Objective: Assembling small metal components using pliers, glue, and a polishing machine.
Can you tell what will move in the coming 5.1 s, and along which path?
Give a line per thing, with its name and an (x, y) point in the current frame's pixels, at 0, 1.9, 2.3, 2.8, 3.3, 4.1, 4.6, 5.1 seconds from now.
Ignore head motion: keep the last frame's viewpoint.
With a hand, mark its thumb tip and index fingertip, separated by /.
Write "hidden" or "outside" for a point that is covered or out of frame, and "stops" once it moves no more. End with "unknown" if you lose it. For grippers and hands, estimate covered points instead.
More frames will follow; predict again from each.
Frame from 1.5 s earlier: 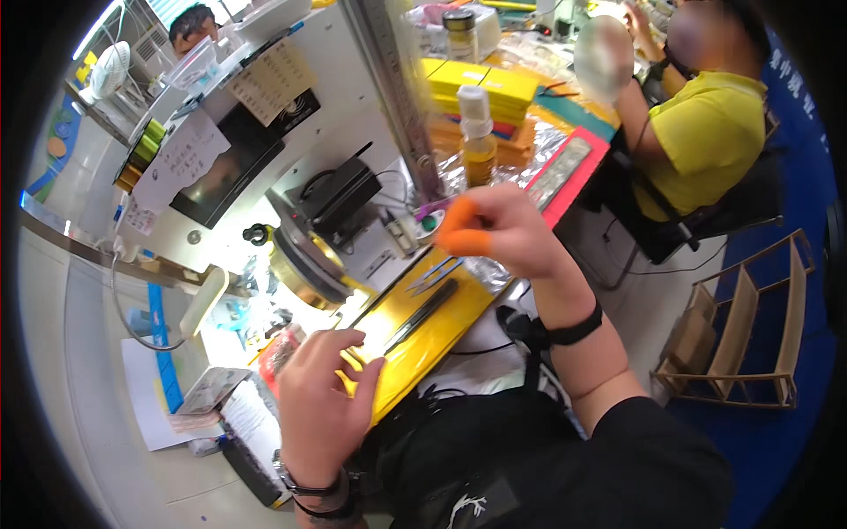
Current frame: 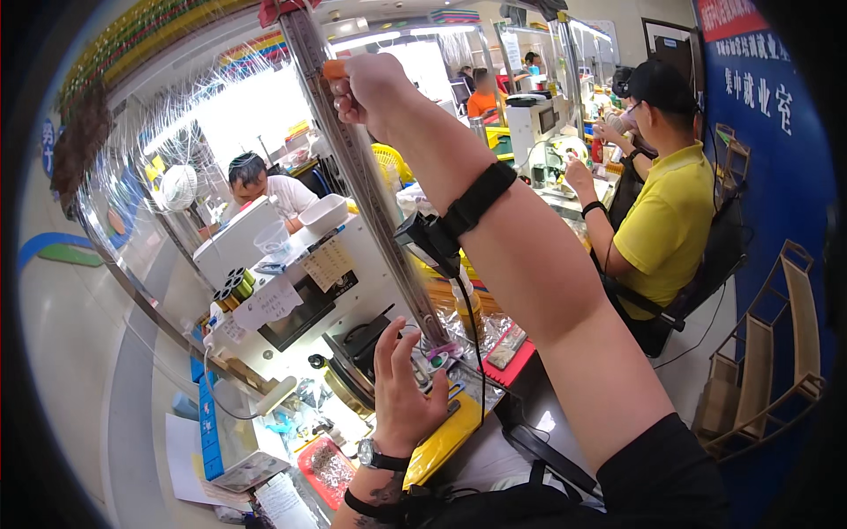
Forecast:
left hand: (440, 374)/(417, 335) (447, 420)/(438, 386) (495, 400)/(496, 380) (524, 388)/(528, 348) (526, 412)/(525, 373) (330, 500)/(314, 481) (331, 460)/(331, 459) (285, 432)/(284, 438)
right hand: (342, 68)/(326, 72) (486, 191)/(485, 208) (597, 327)/(599, 321) (536, 362)/(539, 359) (541, 371)/(550, 356) (332, 419)/(326, 417) (353, 500)/(349, 493) (404, 454)/(402, 446)

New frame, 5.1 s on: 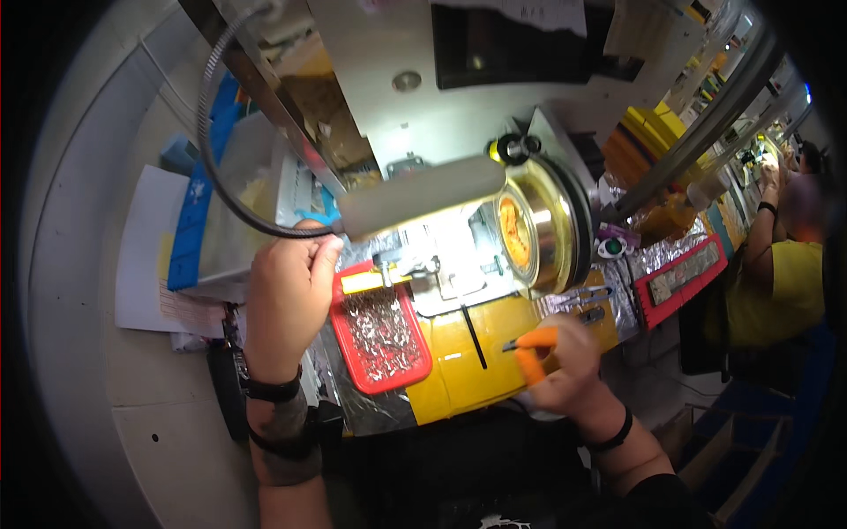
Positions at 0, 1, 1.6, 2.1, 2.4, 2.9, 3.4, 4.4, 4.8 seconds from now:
small metal fish hook: hidden (370, 335) (366, 332) (364, 336) (354, 333) (428, 259) (418, 240) hidden hidden
left hand: (330, 241)/(323, 250) (365, 341)/(359, 338) (358, 330)/(354, 330) (356, 337)/(354, 335) (346, 333)/(340, 328) (399, 259)/(403, 254) (394, 246)/(404, 229) (401, 283)/(394, 229) (392, 240)/(399, 199)
right hand: (513, 355)/(522, 344) (553, 333)/(559, 326) (417, 368)/(406, 345) (387, 342)/(387, 331) (379, 347)/(378, 333) (439, 266)/(436, 269) (436, 241)/(433, 247) (424, 248)/(426, 245) (417, 262)/(418, 240)

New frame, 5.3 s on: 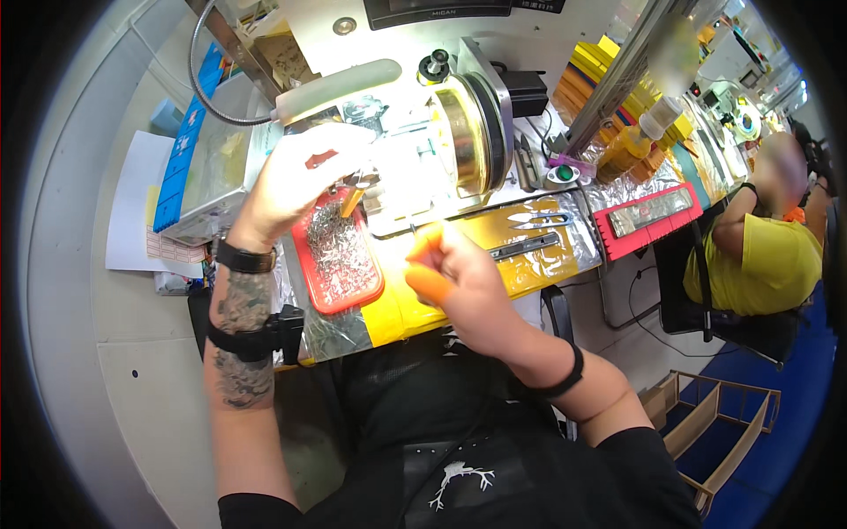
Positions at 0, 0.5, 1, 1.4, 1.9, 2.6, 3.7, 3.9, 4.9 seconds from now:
thin clear fishing line: hidden hidden hidden hidden (742, 49) hidden hidden hidden (481, 122)
left hand: (351, 157)/(365, 140) (295, 192)/(301, 200) (263, 233)/(267, 241) (259, 239)/(261, 243) (264, 245)/(265, 249) unknown
right hand: (405, 271)/(408, 261) (654, 156)/(658, 151) (673, 76)/(677, 69) (699, 28)/(726, 33) (747, 56)/(743, 54) unknown

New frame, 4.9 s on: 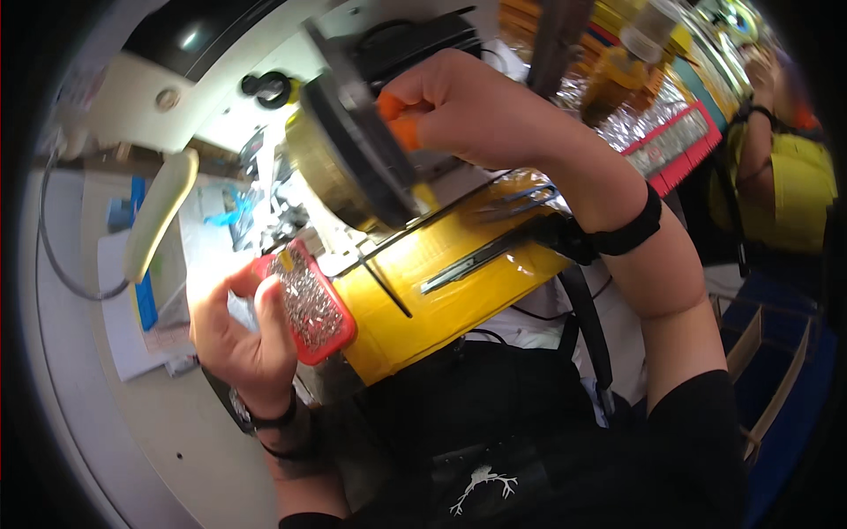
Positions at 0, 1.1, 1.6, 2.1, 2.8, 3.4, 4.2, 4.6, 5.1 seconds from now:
thin clear fishing line: (380, 108) (437, 115) (454, 93) (562, 51) hidden hidden hidden hidden hidden
left hand: (271, 277)/(246, 266) (230, 284)/(231, 282) (256, 261)/(261, 267) (246, 260)/(256, 239) (248, 270)/(249, 243) (218, 209)/(226, 204) (236, 232)/(233, 236) (333, 325)/(318, 320) (293, 316)/(265, 332)
right hand: (386, 144)/(390, 140) (435, 129)/(431, 125) (463, 100)/(466, 93) (604, 44)/(610, 47) (601, 72)/(594, 74) (682, 198)/(694, 176) (348, 384)/(350, 373) (291, 250)/(289, 246) (292, 219)/(292, 217)

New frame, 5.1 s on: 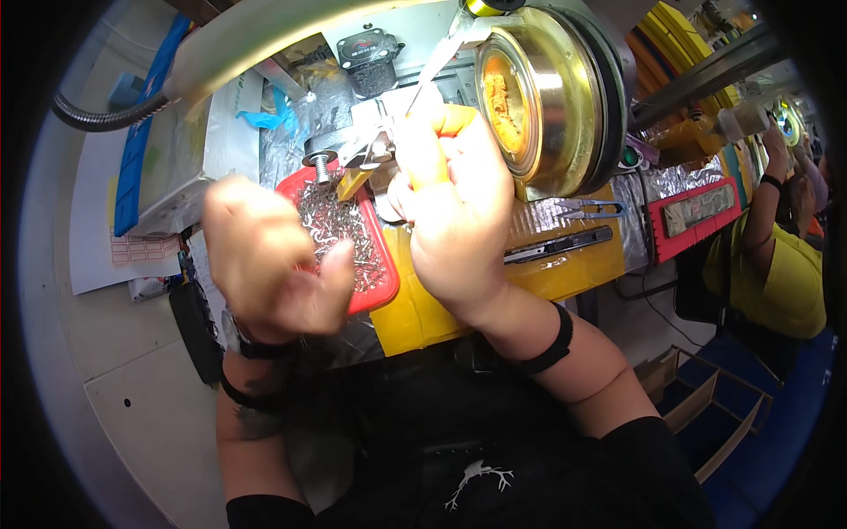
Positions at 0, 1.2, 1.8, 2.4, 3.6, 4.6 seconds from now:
left hand: (352, 253)/(316, 264) (360, 212)/(380, 120) (383, 215)/(351, 112) (317, 130)/(323, 79) (374, 214)/(368, 124) (329, 122)/(350, 77)
right hand: (407, 135)/(407, 132) (399, 132)/(397, 132) (392, 136)/(392, 136) (404, 175)/(395, 159) (398, 135)/(400, 132) (387, 180)/(380, 131)

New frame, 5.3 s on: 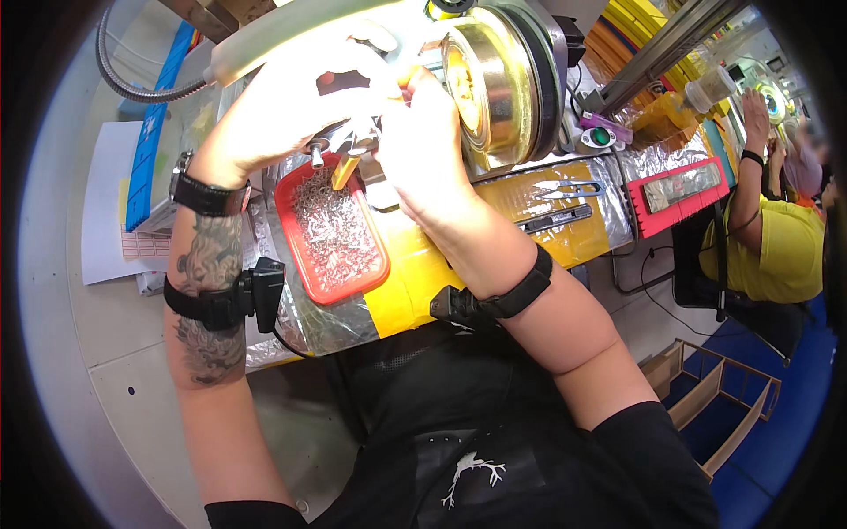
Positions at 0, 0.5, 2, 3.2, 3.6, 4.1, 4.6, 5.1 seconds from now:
black utility knife: (553, 220) (553, 220) (553, 220) (553, 220) (553, 220) (553, 220) (524, 223) (505, 218)
thin black machine lever: hidden (434, 222) (430, 191) (443, 189) (423, 210) (433, 234) stops
left hand: (369, 96)/(380, 73) (329, 134)/(334, 109) (373, 245)/(367, 243) (370, 247)/(361, 242) (371, 241)/(363, 237) (366, 255)/(363, 253) (230, 165)/(231, 170) (298, 176)/(295, 187)
right hand: (377, 91)/(374, 90) (440, 259)/(423, 234) (451, 219)/(437, 206) (456, 244)/(441, 215) (457, 263)/(437, 243) (609, 178)/(614, 134) (580, 223)/(584, 204) (572, 221)/(577, 214)

